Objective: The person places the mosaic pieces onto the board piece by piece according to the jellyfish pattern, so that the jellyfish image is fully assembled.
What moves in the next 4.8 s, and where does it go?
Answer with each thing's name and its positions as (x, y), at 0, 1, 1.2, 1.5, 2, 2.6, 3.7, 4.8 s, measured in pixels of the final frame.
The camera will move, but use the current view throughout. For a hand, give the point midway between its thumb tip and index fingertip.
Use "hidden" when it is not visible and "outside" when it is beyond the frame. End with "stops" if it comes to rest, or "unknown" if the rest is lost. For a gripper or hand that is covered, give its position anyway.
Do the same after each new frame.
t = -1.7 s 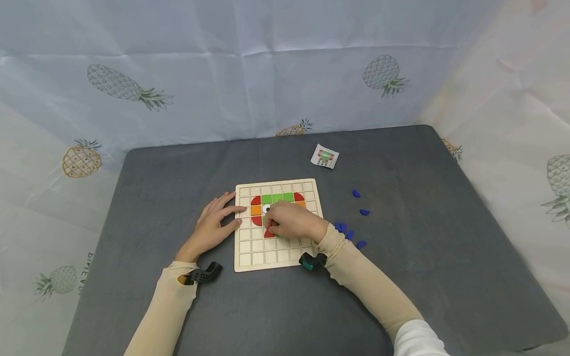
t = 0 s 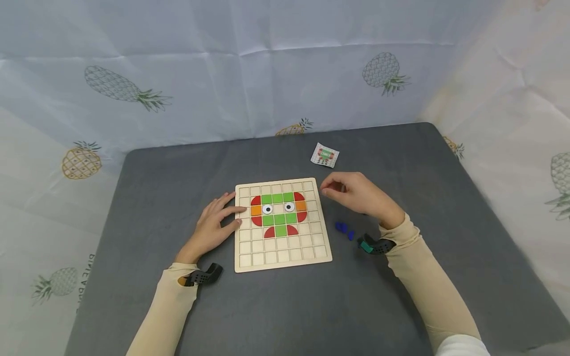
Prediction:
blue semicircle mosaic piece: hidden (355, 193) (356, 191) (355, 193) (344, 185) (324, 201) (295, 239) (295, 241)
right hand: (323, 193) (354, 192) (357, 191) (355, 193) (345, 187) (323, 201) (292, 239) (299, 241)

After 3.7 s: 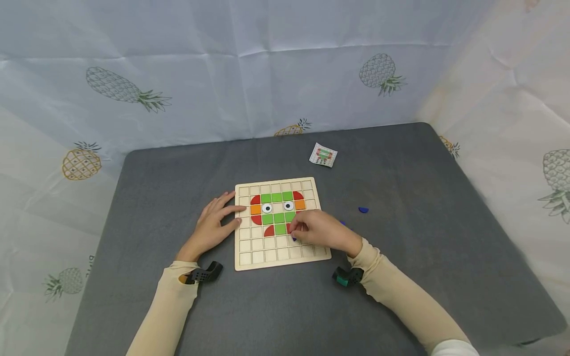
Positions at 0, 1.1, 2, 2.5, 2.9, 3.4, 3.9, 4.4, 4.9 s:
blue semicircle mosaic piece: (342, 226) (342, 226) (342, 226) (343, 225) (340, 221) (309, 233) (297, 248) stops
right hand: (291, 237) (298, 239) (340, 221) (343, 229) (338, 225) (309, 238) (296, 253) (296, 257) (302, 250)

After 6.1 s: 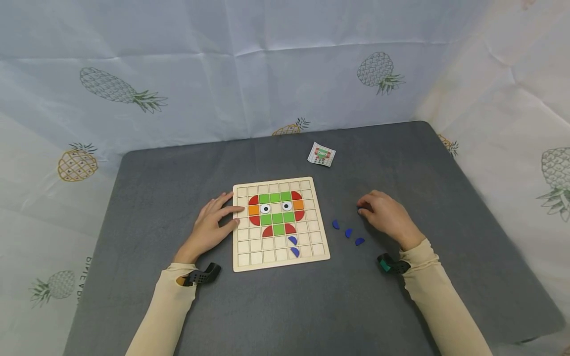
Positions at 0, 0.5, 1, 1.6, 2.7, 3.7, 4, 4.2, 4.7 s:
blue semicircle mosaic piece: (361, 209) (361, 207) (358, 201) (328, 199) (283, 225) (282, 243) stops
right hand: (361, 210) (362, 211) (357, 201) (328, 197) (280, 227) (278, 242) (278, 240) (279, 235) (300, 214)

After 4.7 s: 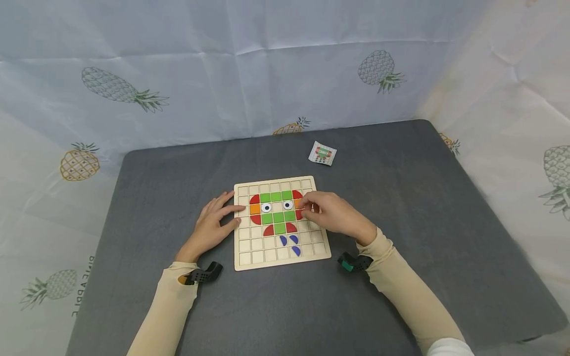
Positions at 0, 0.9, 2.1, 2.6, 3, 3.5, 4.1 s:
blue semicircle mosaic piece: (336, 223) (335, 221) (316, 210) (301, 216) (288, 228) (284, 238) (283, 252)
right hand: (301, 213) (332, 223) (315, 212) (299, 217) (288, 231) (283, 240) (281, 254)

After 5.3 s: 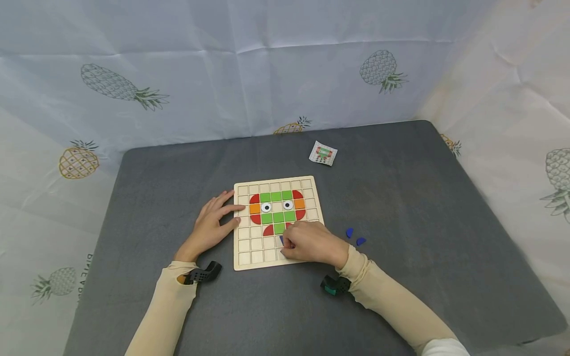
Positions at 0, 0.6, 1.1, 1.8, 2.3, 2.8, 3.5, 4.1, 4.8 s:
blue semicircle mosaic piece: (349, 232) (349, 232) (349, 232) (349, 232) (349, 232) (348, 230) (319, 213) (286, 222) (270, 241)
right hand: (287, 255) (285, 257) (285, 254) (330, 220) (348, 229) (348, 236) (316, 219) (285, 222) (264, 241)

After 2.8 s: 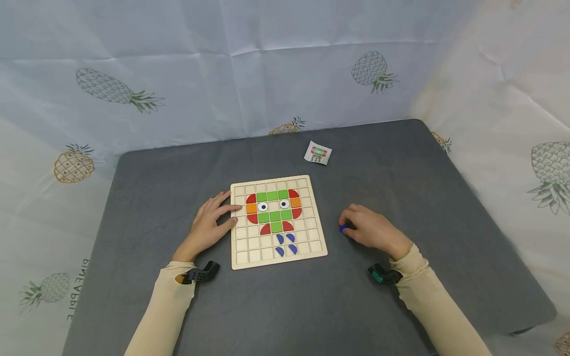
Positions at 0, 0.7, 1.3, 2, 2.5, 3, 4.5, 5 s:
blue semicircle mosaic piece: (343, 227) (314, 210) (282, 220) (266, 239) stops
right hand: (344, 233) (312, 216) (281, 220) (260, 239) (261, 242) (263, 240) (353, 234) (355, 242)

